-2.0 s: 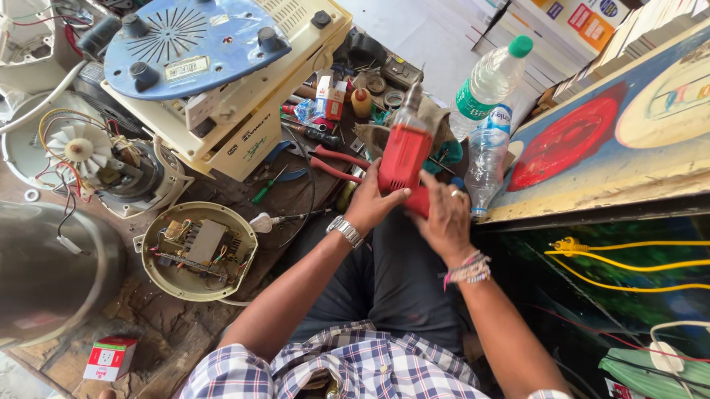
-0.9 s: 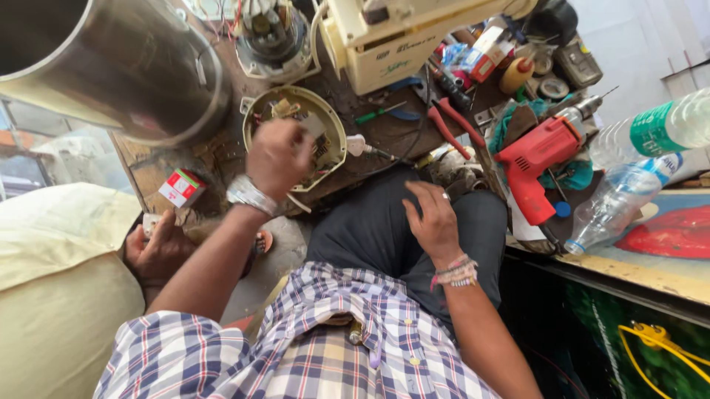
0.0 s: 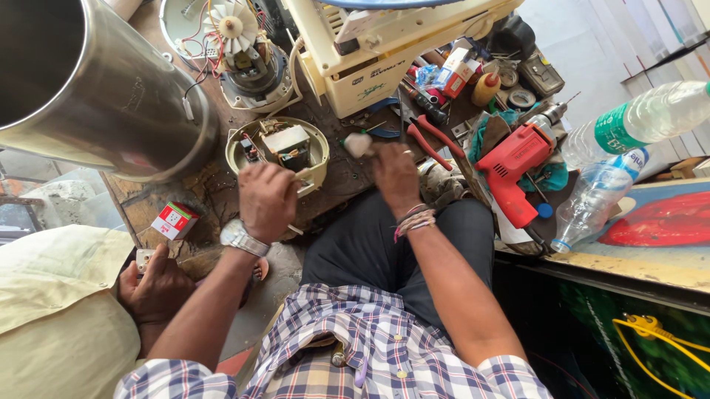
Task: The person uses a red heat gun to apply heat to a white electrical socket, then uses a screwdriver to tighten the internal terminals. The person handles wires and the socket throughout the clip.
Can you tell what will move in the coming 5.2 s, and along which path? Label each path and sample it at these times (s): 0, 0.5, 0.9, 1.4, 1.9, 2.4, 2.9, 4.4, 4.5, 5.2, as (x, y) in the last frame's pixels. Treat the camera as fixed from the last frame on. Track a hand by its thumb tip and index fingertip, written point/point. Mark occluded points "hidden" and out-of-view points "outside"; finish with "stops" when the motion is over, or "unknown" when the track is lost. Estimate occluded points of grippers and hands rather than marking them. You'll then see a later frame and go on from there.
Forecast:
round cream housing with transformer: (278, 153) (337, 182) (335, 164) (334, 168) (335, 171) (341, 174) (341, 178) (341, 184) stops
white five-pin socket: hidden hidden hidden (362, 35) (351, 143) (348, 170) (350, 174) (345, 193) stops
white plug with cord: (358, 145) (378, 131) stops
left hand: (300, 182)/(295, 179) (337, 173)/(331, 168) (333, 159)/(321, 137) (355, 25)/(344, 26) (338, 140)/(335, 144) (348, 206)/(342, 140) (352, 207)/(339, 142) (341, 211)/(342, 175) stops
right hand: (373, 159)/(371, 147) (356, 209)/(373, 143) (367, 190)/(368, 139) (365, 192)/(372, 138) (362, 192)/(381, 125) (359, 197)/(374, 132) (363, 193)/(361, 156) (360, 209)/(355, 173) (361, 208)/(356, 172) (437, 175)/(464, 142)

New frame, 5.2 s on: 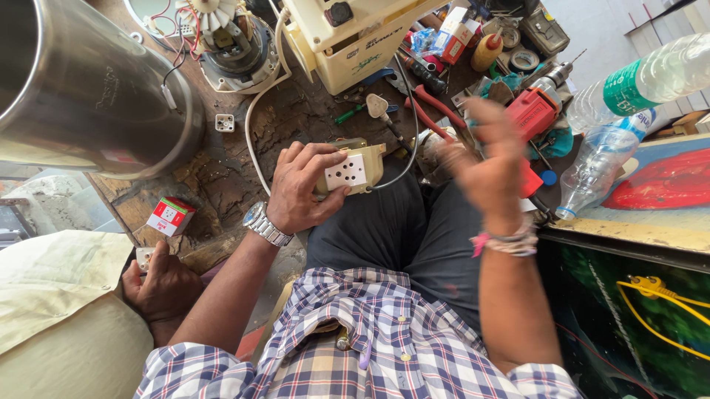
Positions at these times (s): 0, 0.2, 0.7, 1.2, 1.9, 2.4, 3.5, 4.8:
red electric drill: (530, 115) (530, 115) (520, 120) (639, 145) (503, 232) (460, 231) (388, 225) (376, 230)
right hand: (441, 148)/(468, 112) (508, 158)/(556, 118) (492, 165)/(530, 117) (615, 207)/(696, 167) (544, 290)/(570, 206) (515, 281)/(527, 196) (426, 260)/(429, 126) (416, 259)/(427, 123)

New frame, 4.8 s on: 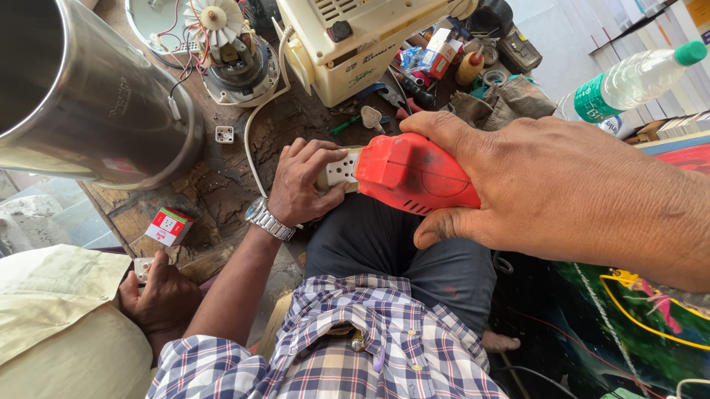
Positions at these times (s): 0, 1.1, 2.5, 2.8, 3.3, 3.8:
red electric drill: (410, 173) (399, 175) (389, 159) (388, 156) (385, 158) (382, 158)
right hand: (422, 244)/(425, 121) (417, 239)/(408, 121) (422, 223)/(412, 98) (422, 222)/(410, 105) (415, 224)/(410, 104) (414, 225)/(406, 100)

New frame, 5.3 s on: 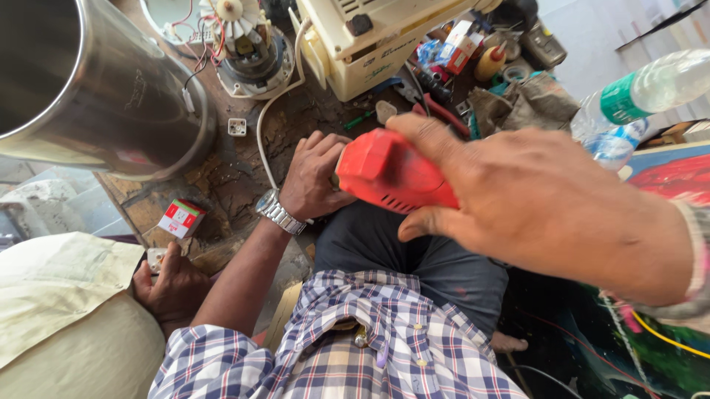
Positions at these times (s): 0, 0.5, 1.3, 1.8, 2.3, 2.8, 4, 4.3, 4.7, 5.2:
red electric drill: (390, 172) outside (519, 120) stops
round cream housing with transformer: hidden (356, 167) (349, 161) (347, 163) (354, 172) (302, 158) (303, 152) stops
white five-pin socket: hidden (358, 166) (357, 161) (355, 160) (368, 186) hidden (353, 182) (359, 188) (382, 151) (383, 152)
left hand: (359, 193)/(357, 151) (350, 183)/(353, 152) (346, 175)/(346, 144) (345, 177)/(342, 145) (364, 201)/(355, 172) (345, 185)/(345, 170) (219, 165)/(205, 145) (285, 163)/(283, 152) (312, 149)/(302, 169) (355, 185)/(343, 165)
right hand: (400, 234)/(393, 101) outside (485, 152)/(508, 113) (475, 161)/(523, 125) (389, 197)/(369, 191) (346, 173)/(339, 164) (353, 190)/(349, 174) (361, 188)/(357, 181) (385, 156)/(388, 150) (376, 215)/(378, 199)

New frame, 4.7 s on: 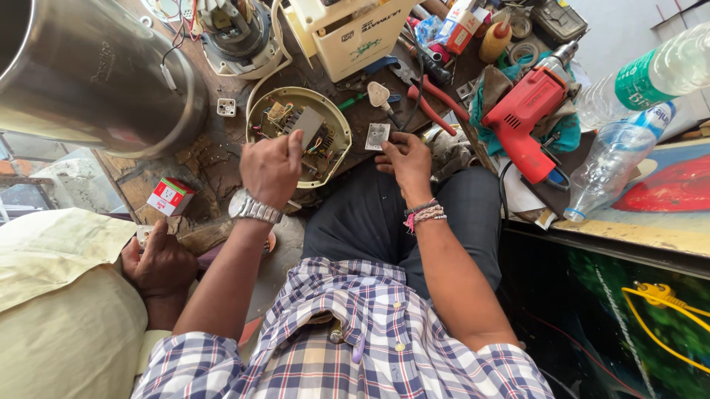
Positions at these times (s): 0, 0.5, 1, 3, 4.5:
left hand: (300, 133)/(291, 154) (347, 171)/(336, 150) (342, 162)/(339, 153) (361, 36)/(356, 35) (352, 133)/(354, 134)
right hand: (383, 142)/(387, 136) (372, 204)/(376, 187) (375, 201)/(380, 196) (373, 189)/(371, 182) (359, 133)/(361, 128)

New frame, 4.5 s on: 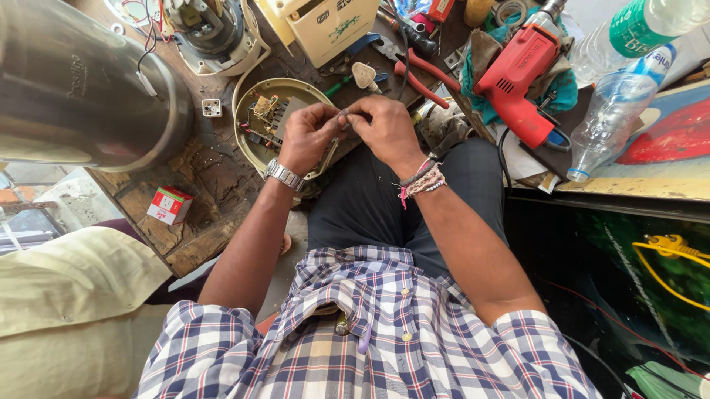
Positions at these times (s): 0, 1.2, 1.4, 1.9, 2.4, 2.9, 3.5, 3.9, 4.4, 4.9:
small metal screw piece: (342, 114) (335, 99) (336, 97) (343, 91) (354, 141) (320, 87) (343, 86) (338, 87) (338, 89) (333, 85)
left hand: (342, 117)/(344, 118) (339, 104)/(342, 96) (340, 103)/(348, 97) (339, 94)/(341, 97) (350, 139)/(354, 142) (320, 90)/(325, 90) (342, 92)/(335, 92) (341, 85)/(340, 90) (338, 88)/(333, 93) (336, 87)/(332, 85)
right hand: (349, 116)/(350, 110) (341, 99)/(340, 95) (344, 97)/(341, 96) (348, 86)/(352, 85) (439, 25)/(441, 23) (363, 77)/(363, 66) (350, 82)/(342, 82) (343, 82)/(337, 79) (335, 88)/(331, 84) (336, 84)/(330, 77)

